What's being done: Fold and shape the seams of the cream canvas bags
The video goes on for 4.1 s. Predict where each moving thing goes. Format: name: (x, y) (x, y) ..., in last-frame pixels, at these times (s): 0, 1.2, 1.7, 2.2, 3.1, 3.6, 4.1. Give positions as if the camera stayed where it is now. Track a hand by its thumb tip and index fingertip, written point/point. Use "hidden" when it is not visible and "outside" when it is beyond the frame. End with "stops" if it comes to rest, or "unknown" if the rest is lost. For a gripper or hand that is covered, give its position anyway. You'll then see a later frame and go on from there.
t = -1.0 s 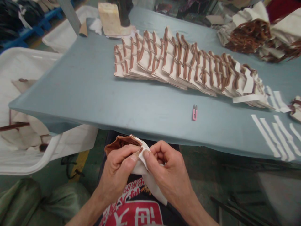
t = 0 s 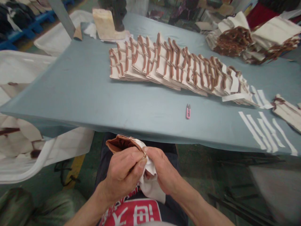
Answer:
cream canvas bag with brown lining: (139, 163) (140, 170) (148, 161) (140, 180) (115, 198) (121, 200) (129, 182)
white fabric strip: (150, 167) (145, 169) (153, 159) (154, 187) (123, 209) (136, 215) (138, 203)
left hand: (143, 158)/(146, 166) (134, 147)/(126, 164) (143, 139)/(125, 154) (149, 155)/(128, 171) (119, 161)/(121, 172) (126, 175)/(130, 173) (132, 169)/(114, 176)
right hand: (141, 148)/(148, 164) (141, 164)/(147, 181) unknown

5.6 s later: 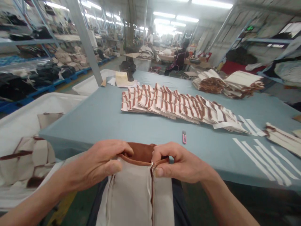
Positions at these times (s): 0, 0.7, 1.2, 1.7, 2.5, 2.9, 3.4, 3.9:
cream canvas bag with brown lining: (139, 188) (152, 189) (151, 185) (146, 184) (141, 192) (139, 196) (139, 192) (140, 189)
left hand: (123, 168)/(131, 160) (149, 161)/(148, 168) (146, 162)/(148, 171) (141, 160)/(143, 169) (147, 171)/(135, 185) (128, 176)/(131, 183) (131, 166)/(130, 173) (134, 166)/(135, 174)
right hand: (151, 178)/(157, 176) (153, 165)/(157, 164) (149, 169)/(155, 165) (150, 162)/(150, 163) (138, 184)/(145, 177) (141, 181)/(144, 179) (145, 168)/(149, 170) (148, 169)/(151, 173)

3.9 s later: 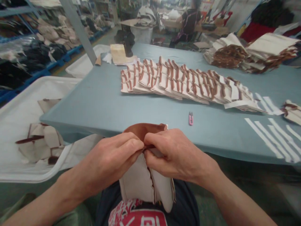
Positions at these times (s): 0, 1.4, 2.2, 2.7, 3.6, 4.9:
cream canvas bag with brown lining: (145, 173) (156, 170) (160, 166) (164, 173) (168, 170) (155, 168)
left hand: (137, 150)/(139, 158) (151, 163)/(142, 167) (173, 183)/(148, 169) (162, 155)/(149, 169) (159, 150)/(161, 157) (150, 149)/(151, 158)
right hand: (153, 152)/(157, 157) (163, 161)/(162, 170) (167, 158)/(163, 167) (166, 157)/(165, 162) (159, 161)/(173, 153) (156, 149)/(161, 153)

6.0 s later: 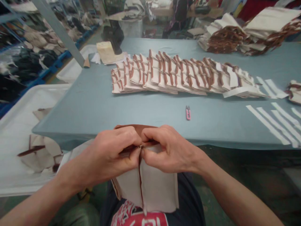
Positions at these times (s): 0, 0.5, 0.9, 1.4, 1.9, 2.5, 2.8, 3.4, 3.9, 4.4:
cream canvas bag with brown lining: (146, 175) (150, 165) (149, 166) (140, 170) (140, 175) (141, 188) (141, 187) (148, 174) (155, 179) (163, 176)
left hand: (131, 147)/(135, 154) (132, 146)/(141, 150) (135, 147)/(143, 150) (136, 152)/(128, 165) (135, 172)/(120, 183) (131, 184)/(122, 181) (137, 173)/(123, 182) unknown
right hand: (146, 151)/(154, 151) (148, 149)/(151, 151) (145, 149)/(148, 152) (149, 153)/(145, 160) (141, 173)/(147, 177) (137, 182)/(142, 183) (146, 174)/(145, 180) (164, 161)/(170, 153) (149, 175)/(163, 162) (149, 166)/(166, 155)

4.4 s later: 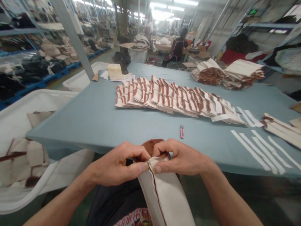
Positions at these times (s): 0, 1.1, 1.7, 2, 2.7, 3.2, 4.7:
cream canvas bag with brown lining: (160, 187) (161, 179) (158, 182) (161, 180) (163, 183) (160, 179) (160, 186)
left hand: (147, 166)/(148, 172) (154, 162)/(147, 176) (151, 168)/(148, 175) (153, 165)/(152, 172) (153, 161)/(153, 172) (158, 163)/(151, 170) (154, 168)/(153, 178)
right hand: (151, 174)/(163, 168) (155, 172)/(163, 171) (149, 170)/(159, 171) (153, 168)/(159, 170) (161, 162)/(162, 164) (156, 162)/(159, 164) (161, 165)/(162, 171)

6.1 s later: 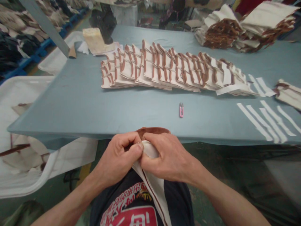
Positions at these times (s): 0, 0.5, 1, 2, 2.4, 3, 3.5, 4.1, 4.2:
cream canvas bag with brown lining: (152, 176) (149, 174) (152, 178) (140, 176) (140, 174) (144, 171) (144, 177) (134, 183) (135, 184)
left hand: (142, 146)/(134, 157) (140, 139)/(132, 154) (142, 155)/(134, 168) (126, 152)/(123, 162) (127, 151)/(129, 160) (131, 155)/(141, 158) (132, 159)/(145, 159) (129, 158)/(125, 170) (127, 161)/(122, 171)
right hand: (142, 154)/(150, 154) (138, 158)/(148, 157) (142, 164)/(149, 159) (136, 155)/(143, 158) (139, 158)/(143, 162) (141, 163)/(152, 162) (141, 165)/(152, 167) (139, 170)/(141, 178) (130, 170)/(139, 177)

